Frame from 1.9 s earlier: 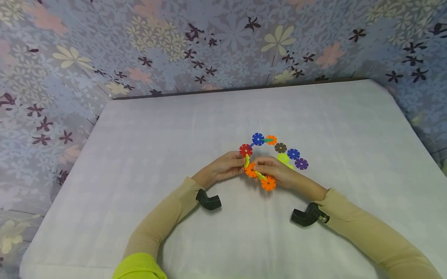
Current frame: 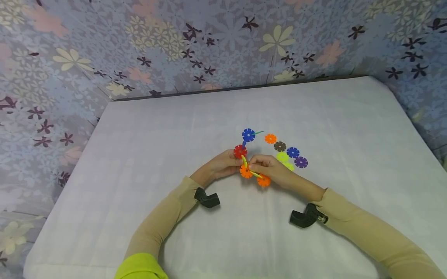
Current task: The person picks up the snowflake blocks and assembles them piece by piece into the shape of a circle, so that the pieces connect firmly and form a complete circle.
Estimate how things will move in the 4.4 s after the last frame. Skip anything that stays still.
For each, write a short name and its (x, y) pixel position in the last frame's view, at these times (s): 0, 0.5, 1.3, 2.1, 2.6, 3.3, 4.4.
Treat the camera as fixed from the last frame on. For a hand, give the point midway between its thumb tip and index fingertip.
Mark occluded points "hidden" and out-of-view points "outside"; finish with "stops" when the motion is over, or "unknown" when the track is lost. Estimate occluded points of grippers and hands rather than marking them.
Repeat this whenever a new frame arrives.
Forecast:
multicolored snowflake block chain: (241, 153) (241, 152) (236, 162) (238, 158) (238, 160) stops
orange snowflake block: (270, 139) (270, 139) (270, 139) (276, 142) (273, 139) (268, 145) (255, 133)
left hand: (250, 161) (251, 150) (255, 149) (255, 140) (255, 142) (257, 148) (247, 141)
right hand: (254, 170) (258, 165) (283, 140) (278, 142) (276, 137) (272, 143) (285, 145)

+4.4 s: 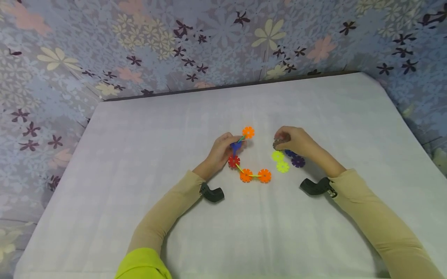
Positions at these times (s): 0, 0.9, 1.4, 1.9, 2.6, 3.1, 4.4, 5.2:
multicolored snowflake block chain: (234, 162) (234, 171) (236, 175) (230, 171) (234, 173) (236, 177) (249, 175) (249, 176)
orange snowflake block: (249, 133) (249, 142) (250, 146) (250, 143) (250, 144) (252, 147) (249, 141) (246, 143)
brown snowflake block: (277, 144) (260, 143) (259, 146) (258, 145) (259, 144) (261, 145) (258, 136) (256, 139)
left hand: (241, 140) (251, 142) stops
right hand: (280, 144) (269, 144) (268, 148) (267, 148) (266, 145) (265, 147) (255, 165) (277, 151)

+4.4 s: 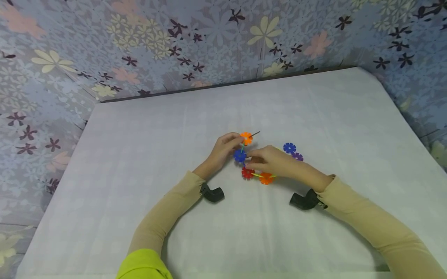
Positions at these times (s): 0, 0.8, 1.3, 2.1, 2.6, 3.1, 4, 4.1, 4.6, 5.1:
multicolored snowflake block chain: (247, 173) (248, 174) (248, 174) (246, 178) (248, 182) (247, 186) (247, 187) (247, 188) (243, 189) (249, 185)
orange snowflake block: (246, 139) (244, 141) (244, 142) (245, 145) (245, 149) (239, 155) stops
brown snowflake block: (255, 134) (253, 137) (252, 137) (253, 142) (251, 143) (247, 148) hidden hidden hidden hidden
lime yellow snowflake block: hidden (271, 147) (263, 136) (261, 139) (259, 138) (254, 145) (250, 144) (250, 144) (248, 146) (248, 140)
blue snowflake block: (289, 148) (289, 148) (289, 148) (289, 148) (289, 148) (289, 148) (261, 144) (261, 143) (257, 147) (258, 140)
right hand: (253, 163) (274, 149) (267, 133) (265, 138) (265, 137) unknown

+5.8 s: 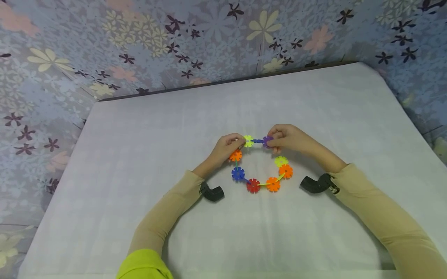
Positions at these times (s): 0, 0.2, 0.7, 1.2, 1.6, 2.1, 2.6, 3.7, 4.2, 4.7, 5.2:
multicolored snowflake block chain: (253, 185) (253, 185) (253, 186) (251, 185) (250, 185) (250, 185) (259, 192) (260, 193) (275, 190) stops
orange snowflake block: (236, 156) (236, 156) (236, 156) (233, 156) (235, 154) (234, 155) (230, 171) (230, 173) (240, 175) stops
lime yellow snowflake block: (249, 141) (248, 141) (248, 142) (247, 143) (246, 140) (245, 141) (236, 155) stops
blue snowflake block: (258, 141) (257, 140) (257, 142) (256, 143) (254, 138) (253, 140) (244, 149) stops
purple snowflake block: (267, 142) (268, 142) (266, 142) (265, 144) (263, 137) (262, 140) (253, 146) (249, 143) stops
lime yellow snowflake block: (281, 161) (281, 161) (281, 161) (281, 161) (281, 161) (281, 161) hidden (274, 137) (259, 143) stops
right hand: (272, 143) (273, 142) (272, 142) (270, 144) (269, 139) (268, 139) (261, 142) (277, 141) (267, 145) stops

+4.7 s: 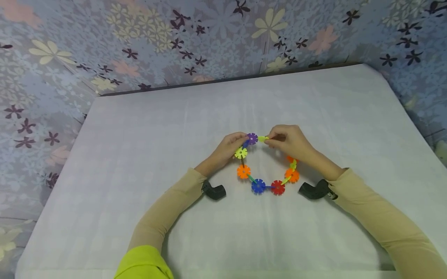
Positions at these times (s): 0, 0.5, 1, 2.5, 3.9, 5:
right hand: (271, 143) (272, 143) (271, 143) (270, 144) (271, 145) (293, 155)

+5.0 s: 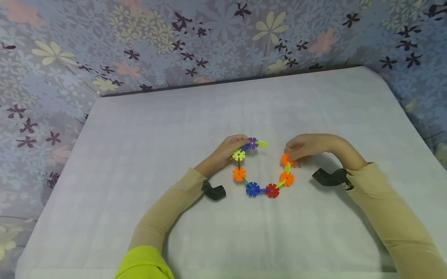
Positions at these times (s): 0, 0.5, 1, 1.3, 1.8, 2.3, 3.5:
multicolored snowflake block chain: (272, 191) (275, 181) (275, 182) (273, 183) (272, 183) (271, 181) hidden
right hand: (293, 157) (279, 145) (277, 145) stops

